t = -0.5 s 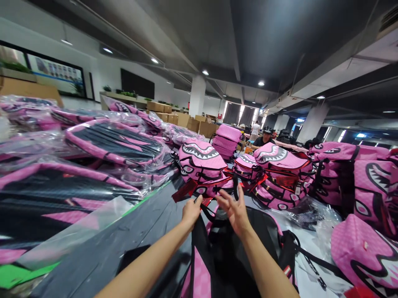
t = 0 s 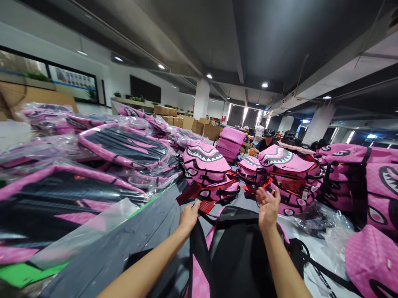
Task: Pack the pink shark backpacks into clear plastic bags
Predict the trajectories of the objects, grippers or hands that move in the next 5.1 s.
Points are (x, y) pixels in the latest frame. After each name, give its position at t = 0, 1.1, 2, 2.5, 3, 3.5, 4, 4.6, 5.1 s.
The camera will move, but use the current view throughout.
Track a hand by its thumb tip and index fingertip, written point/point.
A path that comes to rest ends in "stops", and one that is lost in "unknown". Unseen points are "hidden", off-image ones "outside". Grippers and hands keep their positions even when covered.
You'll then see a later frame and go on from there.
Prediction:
pink shark backpack: (239, 257) (243, 274) (242, 237) (247, 248) (240, 272) (245, 272) outside (235, 280) (237, 270)
left hand: (199, 200)/(197, 211) (237, 212)/(232, 207) (281, 242)/(279, 231) (281, 265)/(279, 270) (238, 276)/(233, 263) (242, 225)/(243, 212) (236, 246)/(233, 242) (254, 252)/(246, 230) (254, 249)/(248, 229)
right hand: (264, 190)/(261, 182) (277, 279)/(278, 269) unknown

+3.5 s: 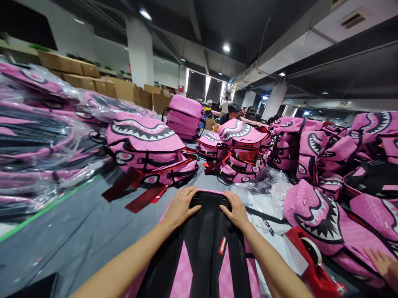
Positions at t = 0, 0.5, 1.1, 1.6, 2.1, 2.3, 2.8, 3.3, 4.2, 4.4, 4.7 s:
pink shark backpack: (202, 247) (193, 289) (195, 255) (196, 245) (194, 242) (193, 251) (187, 253) (191, 256) (190, 266) (192, 258) (194, 242)
left hand: (198, 206)/(199, 193) (192, 227)/(190, 224) (211, 226)/(205, 208) (212, 224)/(207, 207) (209, 224)/(210, 207) (209, 219)/(207, 208) (207, 230)/(210, 236) (200, 269)/(208, 265) (192, 274)/(199, 251) (205, 239)/(207, 219) (203, 243)/(206, 222)
right hand: (221, 207)/(221, 196) (220, 232)/(219, 220) (212, 202)/(214, 198) (223, 199)/(221, 192) (183, 196)/(185, 187) (185, 197)/(185, 185) (192, 262)/(193, 241) (194, 264)/(191, 255) (207, 239)/(211, 223) (214, 216)/(215, 216) (242, 196)/(243, 196)

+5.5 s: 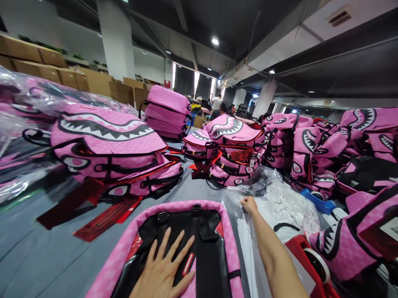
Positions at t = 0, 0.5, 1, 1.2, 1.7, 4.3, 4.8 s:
pink shark backpack: (174, 257) (174, 257) (174, 257) (174, 257) outside (188, 254) (188, 254)
clear plastic bag: (246, 211) (253, 201) (243, 188) (194, 240) (200, 276) hidden hidden
left hand: (190, 271)/(193, 240) (191, 268)/(194, 239) (194, 263)/(194, 236) outside/(174, 278) outside unknown
right hand: (239, 200)/(241, 204) (254, 189)/(257, 195) (214, 188)/(217, 199) (156, 281)/(155, 289) (163, 253)/(165, 273) unknown

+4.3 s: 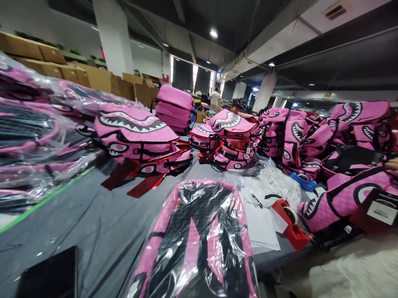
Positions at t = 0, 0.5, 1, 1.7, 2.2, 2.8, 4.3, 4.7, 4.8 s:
clear plastic bag: hidden hidden (182, 230) (188, 228) (191, 224) (191, 221) (200, 225) (191, 235) (186, 235)

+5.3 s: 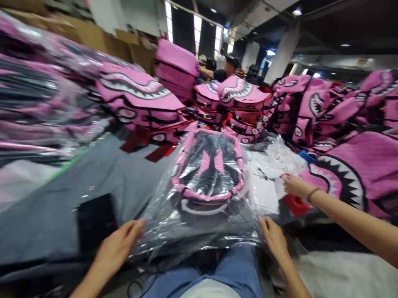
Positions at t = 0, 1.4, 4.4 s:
clear plastic bag: (204, 195) (206, 181) (209, 179)
left hand: (145, 220)/(139, 234) (154, 196)/(155, 204) (205, 201)/(194, 204)
right hand: (260, 217)/(261, 228) (266, 200)/(260, 207) (291, 205)/(290, 215)

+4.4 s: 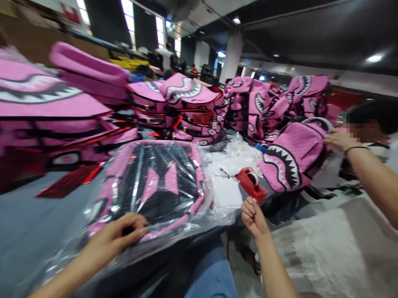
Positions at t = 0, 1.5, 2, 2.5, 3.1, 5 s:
left hand: (150, 229)/(136, 238) (112, 231)/(100, 246) unknown
right hand: (248, 196)/(250, 206) (259, 179)/(261, 180) (262, 181)/(265, 186) (252, 193)/(252, 204) (136, 223)/(144, 209) unknown

